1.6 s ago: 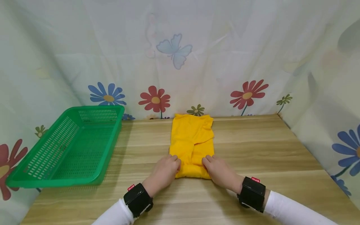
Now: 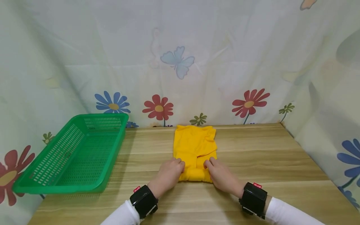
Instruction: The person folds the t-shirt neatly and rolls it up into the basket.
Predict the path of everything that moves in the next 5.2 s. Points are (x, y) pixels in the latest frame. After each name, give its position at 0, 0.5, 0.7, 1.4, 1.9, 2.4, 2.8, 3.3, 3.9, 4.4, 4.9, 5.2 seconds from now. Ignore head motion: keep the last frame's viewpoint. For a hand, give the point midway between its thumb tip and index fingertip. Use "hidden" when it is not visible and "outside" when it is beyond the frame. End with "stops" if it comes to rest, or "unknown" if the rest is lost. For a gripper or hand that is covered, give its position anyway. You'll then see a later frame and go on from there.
left hand: (184, 169) (185, 173) (184, 172) (184, 173) (185, 169) (184, 173) (184, 174) (184, 172) (183, 163) (183, 161) (185, 166) (183, 164)
right hand: (208, 168) (209, 172) (209, 174) (210, 172) (211, 168) (211, 169) (211, 171) (211, 171) (210, 165) (207, 160) (206, 166) (207, 162)

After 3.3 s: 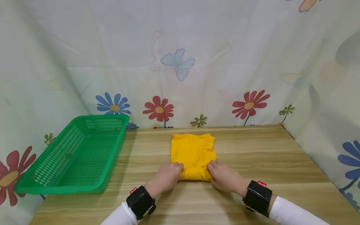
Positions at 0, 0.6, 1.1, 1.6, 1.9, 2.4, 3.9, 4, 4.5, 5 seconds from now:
left hand: (184, 173) (183, 165) (183, 162) (185, 168) (183, 165) (182, 161) (184, 163) (185, 162) (184, 157) (184, 161)
right hand: (211, 173) (210, 166) (207, 162) (206, 167) (207, 163) (208, 159) (209, 164) (209, 163) (209, 156) (209, 162)

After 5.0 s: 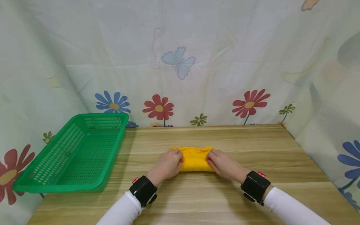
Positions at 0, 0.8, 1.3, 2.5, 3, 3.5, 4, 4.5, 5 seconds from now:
left hand: (184, 160) (185, 158) (187, 157) (188, 160) (192, 163) (190, 162) (189, 160) (189, 161) (184, 157)
right hand: (209, 161) (208, 157) (208, 156) (207, 162) (207, 163) (202, 160) (202, 160) (202, 159) (197, 154)

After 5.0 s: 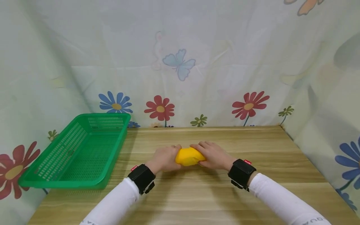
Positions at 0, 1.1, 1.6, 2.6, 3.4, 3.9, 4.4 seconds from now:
yellow t-shirt: (188, 157) (133, 133) (107, 128) (95, 135) (109, 138) (112, 140) hidden
left hand: (184, 156) (131, 136) (106, 129) (96, 139) (111, 137) (113, 137) unknown
right hand: (196, 153) (173, 158) (165, 165) (157, 173) (158, 175) (158, 176) unknown

